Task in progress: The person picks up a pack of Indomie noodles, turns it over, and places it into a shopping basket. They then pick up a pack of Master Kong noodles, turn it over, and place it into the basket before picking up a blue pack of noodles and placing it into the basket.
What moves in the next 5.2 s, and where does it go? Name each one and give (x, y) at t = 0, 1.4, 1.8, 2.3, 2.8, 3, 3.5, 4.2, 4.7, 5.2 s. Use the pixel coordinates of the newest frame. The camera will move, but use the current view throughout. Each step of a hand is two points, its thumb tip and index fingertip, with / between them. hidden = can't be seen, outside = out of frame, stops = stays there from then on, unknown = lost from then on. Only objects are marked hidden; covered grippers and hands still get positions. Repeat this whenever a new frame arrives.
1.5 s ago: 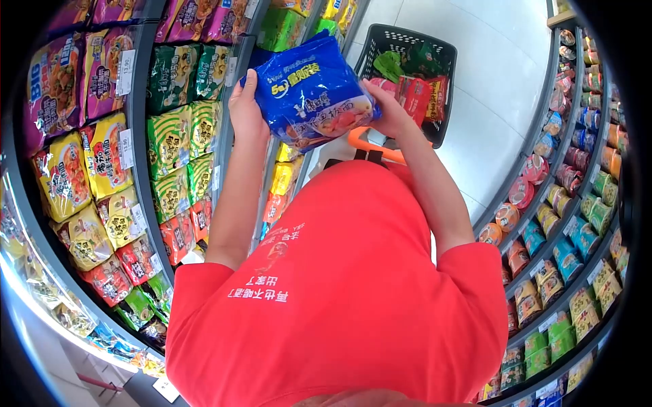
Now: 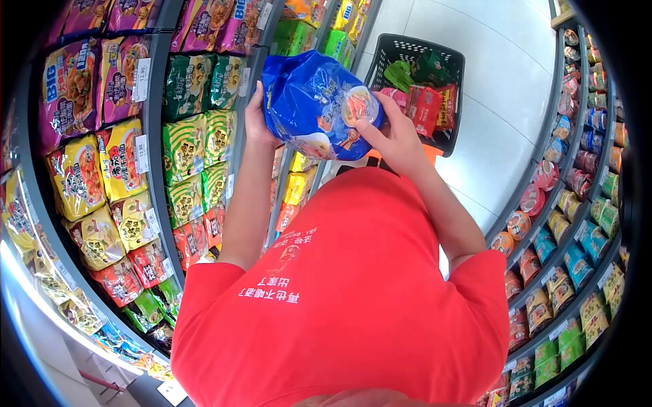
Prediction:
blue multipack of instant noodles: (321, 107) (337, 127) (336, 129) (344, 125) (394, 105) (381, 96) (329, 92) (325, 89) (282, 77) (273, 78)
left hand: (258, 81)/(282, 76) (293, 92)/(296, 85) (286, 91)/(293, 86) (299, 87)/(308, 87) (352, 94)/(354, 84) (334, 86)/(339, 82) (304, 99)/(322, 102) (302, 99)/(315, 103) (264, 91)/(275, 92) (268, 102)/(261, 102)
right hand: (361, 123)/(370, 99) (388, 106)/(355, 106) (387, 106)/(353, 107) (399, 105)/(367, 105) (452, 109)/(432, 99) (437, 102)/(422, 96) (358, 81)/(364, 77) (345, 69)/(353, 75) (297, 63)/(303, 63) (277, 63)/(283, 61)

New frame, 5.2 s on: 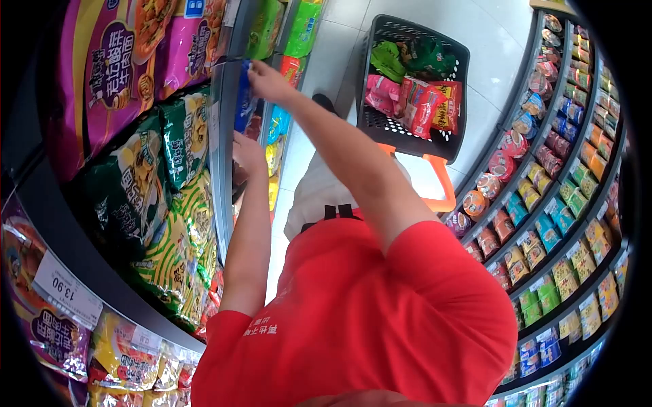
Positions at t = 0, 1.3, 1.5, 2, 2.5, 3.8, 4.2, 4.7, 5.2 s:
left hand: (241, 133)/(229, 132) (336, 168)/(334, 164) (362, 173)/(354, 165) (408, 210)/(404, 193) (408, 215)/(404, 194) (403, 209)/(398, 190) (408, 215)/(404, 198) (408, 206)/(404, 191) (408, 207)/(407, 189)
right hand: (248, 73)/(251, 64) (411, 191)/(413, 178) (435, 223)/(437, 206) (427, 213)/(431, 201) (435, 216)/(433, 208) (432, 209)/(430, 202) (434, 207)/(430, 202) (423, 203)/(425, 195) (423, 203)/(424, 195)

